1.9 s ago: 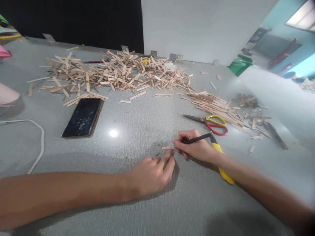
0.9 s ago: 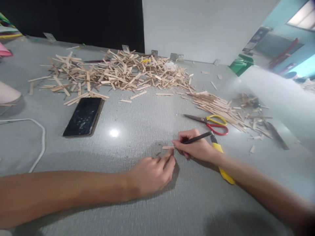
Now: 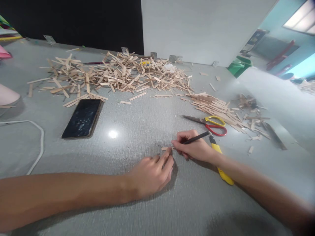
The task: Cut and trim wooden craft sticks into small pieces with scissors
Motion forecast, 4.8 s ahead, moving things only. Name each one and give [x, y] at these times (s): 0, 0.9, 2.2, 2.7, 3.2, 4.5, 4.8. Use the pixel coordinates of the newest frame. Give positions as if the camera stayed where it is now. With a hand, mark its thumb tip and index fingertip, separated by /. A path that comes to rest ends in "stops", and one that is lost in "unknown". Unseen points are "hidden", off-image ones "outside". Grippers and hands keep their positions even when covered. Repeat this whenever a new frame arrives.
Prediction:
black pen: [195, 138] [195, 139] [196, 139] [196, 139] [196, 138] [167, 125] [161, 97]
left hand: [171, 168]/[172, 157] [170, 168]/[171, 156] [170, 168]/[172, 156] [170, 168]/[172, 156] [170, 168]/[172, 156] [170, 165]/[170, 149] [169, 164]/[173, 149]
right hand: [169, 144]/[182, 149] [172, 142]/[183, 149] [175, 142]/[186, 149] [175, 142]/[186, 150] [176, 142]/[186, 149] [183, 131]/[178, 119] [186, 131]/[179, 128]

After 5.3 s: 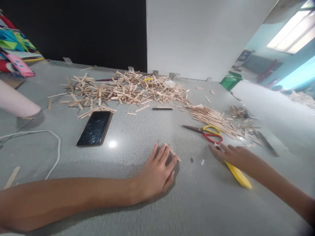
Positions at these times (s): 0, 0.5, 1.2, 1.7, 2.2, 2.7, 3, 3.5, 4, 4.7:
yellow utility knife: [233, 168] [232, 179] [203, 154] [203, 154] [202, 156] [202, 158] [203, 159] [204, 162] [206, 166] [202, 159]
left hand: [172, 171]/[177, 157] [172, 172]/[177, 158] [172, 173]/[179, 158] [173, 173]/[178, 158] [175, 176]/[180, 159] [178, 179]/[182, 162] [179, 184]/[182, 163] [177, 181]/[181, 162] [176, 178]/[180, 160] [176, 180]/[179, 163]
right hand: [233, 149]/[210, 147] [202, 152]/[200, 152] [177, 150]/[177, 152] [178, 150]/[177, 152] [177, 150]/[177, 152] [178, 150]/[177, 154] [178, 151]/[178, 155] [179, 153]/[179, 157] [179, 155]/[180, 159] [178, 151]/[177, 153]

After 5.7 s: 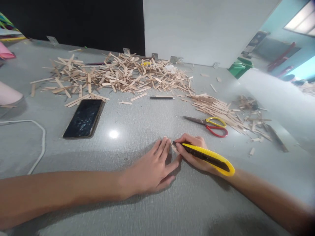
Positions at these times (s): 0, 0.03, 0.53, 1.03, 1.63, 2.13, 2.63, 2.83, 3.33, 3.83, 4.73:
yellow utility knife: [206, 156] [206, 156] [206, 159] [206, 162] [208, 161] [213, 160] [208, 153] [206, 153] [204, 150] [210, 145] [210, 157]
wooden craft stick: [173, 147] [173, 147] [173, 147] [174, 148] [174, 149] [172, 145] [217, 229] [217, 229] [217, 229] [177, 151] [175, 154]
left hand: [173, 177]/[180, 157] [173, 177]/[180, 157] [174, 179]/[182, 157] [172, 176]/[181, 157] [172, 176]/[181, 156] [172, 176]/[171, 150] [165, 171]/[175, 163] [176, 195]/[189, 190] [181, 220]/[194, 209] [177, 179]/[176, 155] [172, 178]/[178, 161]
right hand: [176, 144]/[176, 147] [176, 144]/[176, 147] [176, 145]/[180, 152] [178, 146]/[184, 154] [179, 147]/[183, 154] [183, 142]/[181, 145] [181, 139]/[180, 142] [181, 137]/[180, 141] [180, 137]/[180, 141] [183, 131]/[183, 138] [180, 142]/[180, 144]

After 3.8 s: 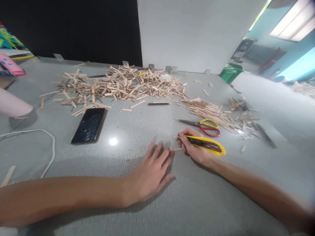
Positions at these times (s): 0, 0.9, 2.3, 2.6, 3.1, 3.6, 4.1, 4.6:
yellow utility knife: [203, 144] [202, 154] [198, 153] [198, 154] [198, 155] [199, 157] stops
left hand: [175, 177]/[174, 155] [171, 176]/[175, 160] [168, 168]/[176, 156] [169, 169]/[180, 153] [169, 172]/[182, 156] stops
right hand: [179, 133]/[179, 139] [176, 143]/[177, 145] [173, 146]/[173, 147] [172, 144]/[173, 149] [173, 146]/[176, 151] [174, 146]/[177, 152] [175, 146]/[180, 153] [175, 144]/[178, 152]

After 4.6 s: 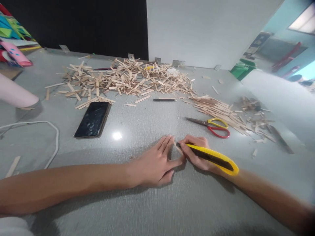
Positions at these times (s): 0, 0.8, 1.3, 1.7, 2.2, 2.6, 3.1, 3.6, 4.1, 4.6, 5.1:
yellow utility knife: [210, 157] [209, 149] [206, 151] [206, 151] [206, 152] [206, 150] [206, 155] [206, 157] [207, 158] [208, 159] [209, 160]
left hand: [171, 172]/[185, 157] [172, 172]/[182, 152] [170, 170]/[182, 152] [169, 170]/[185, 155] [169, 170]/[184, 155] [170, 170]/[185, 154] [175, 174]/[186, 156] [174, 173]/[185, 155] [173, 172]/[184, 156] [174, 171]/[185, 156] [174, 172]/[184, 152]
right hand: [181, 143]/[184, 151] [182, 136]/[182, 140] [180, 141]/[180, 145] [179, 141]/[180, 145] [180, 141]/[179, 145] [179, 140]/[181, 147] [179, 142]/[184, 150] [179, 143]/[184, 151] [180, 143]/[184, 152] [180, 144]/[184, 152] [183, 141]/[182, 146]

